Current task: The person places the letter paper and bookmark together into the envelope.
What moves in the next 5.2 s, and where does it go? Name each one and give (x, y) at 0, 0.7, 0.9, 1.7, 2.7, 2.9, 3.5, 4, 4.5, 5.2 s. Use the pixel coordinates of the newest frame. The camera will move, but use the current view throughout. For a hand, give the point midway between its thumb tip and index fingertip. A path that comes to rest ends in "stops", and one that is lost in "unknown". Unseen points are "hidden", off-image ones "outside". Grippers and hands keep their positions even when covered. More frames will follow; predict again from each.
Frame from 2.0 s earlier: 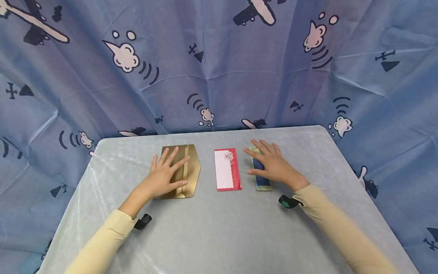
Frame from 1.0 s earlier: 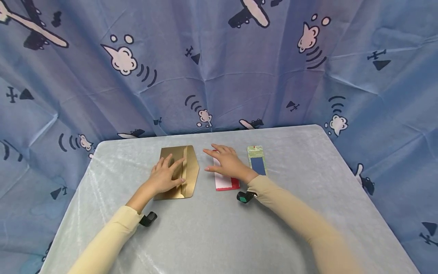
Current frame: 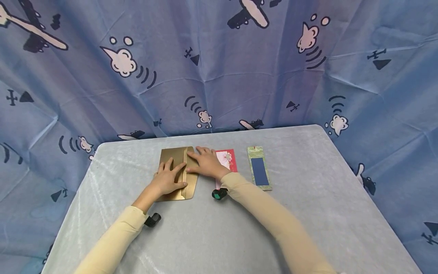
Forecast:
right hand: (194, 160) (192, 162) (192, 162) (193, 162) (192, 161) (193, 161) (192, 161) (202, 157) (223, 157) (231, 165)

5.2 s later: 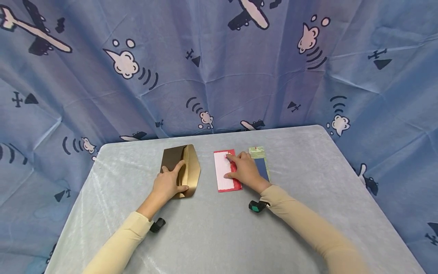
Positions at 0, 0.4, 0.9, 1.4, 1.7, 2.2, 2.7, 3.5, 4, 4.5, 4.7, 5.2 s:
red and white letter paper: (227, 171) (227, 171) (227, 170) (228, 170) (227, 169) (225, 168) (218, 164) (205, 164) (200, 163) (199, 163) (198, 164) (195, 165)
right hand: (233, 166) (233, 166) (234, 166) (238, 164) (239, 162) (237, 159) (230, 156) (218, 155) (212, 154) (212, 154) (211, 155) (209, 157)

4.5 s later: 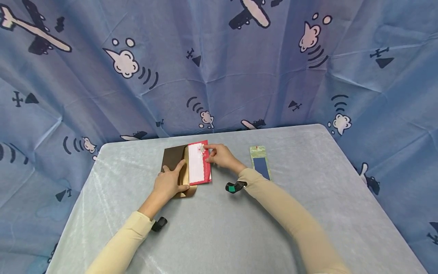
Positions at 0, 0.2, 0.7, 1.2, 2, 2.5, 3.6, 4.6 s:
red and white letter paper: (199, 163) (198, 163) (196, 165) (193, 165) (191, 166) stops
right hand: (212, 154) (211, 154) (209, 157) (206, 157) (203, 158) stops

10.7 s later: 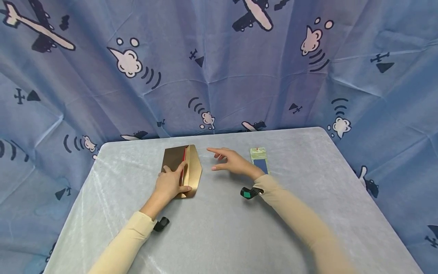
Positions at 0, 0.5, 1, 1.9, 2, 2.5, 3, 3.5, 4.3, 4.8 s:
green and blue bookmark: (261, 167) (261, 167) (261, 167) (261, 167) (261, 167) (261, 168) (261, 167) (262, 167) (253, 164) (243, 164)
right hand: (217, 158) (243, 157) (261, 156) (263, 159) (263, 159) (264, 157) (263, 158) (263, 157) (257, 153) (247, 154)

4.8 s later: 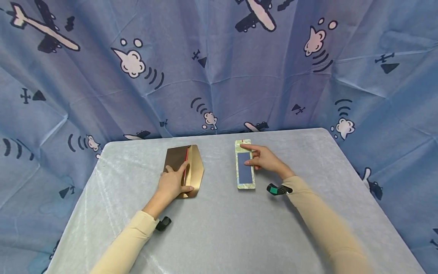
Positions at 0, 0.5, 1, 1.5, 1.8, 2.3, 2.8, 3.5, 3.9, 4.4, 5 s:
green and blue bookmark: (245, 164) (233, 164) (221, 164) (211, 163) (208, 162) (203, 163) (200, 165) (196, 167) (194, 167) stops
right hand: (250, 154) (238, 154) (226, 154) (218, 154) (214, 153) (209, 155) (206, 157) (203, 158) (201, 158) stops

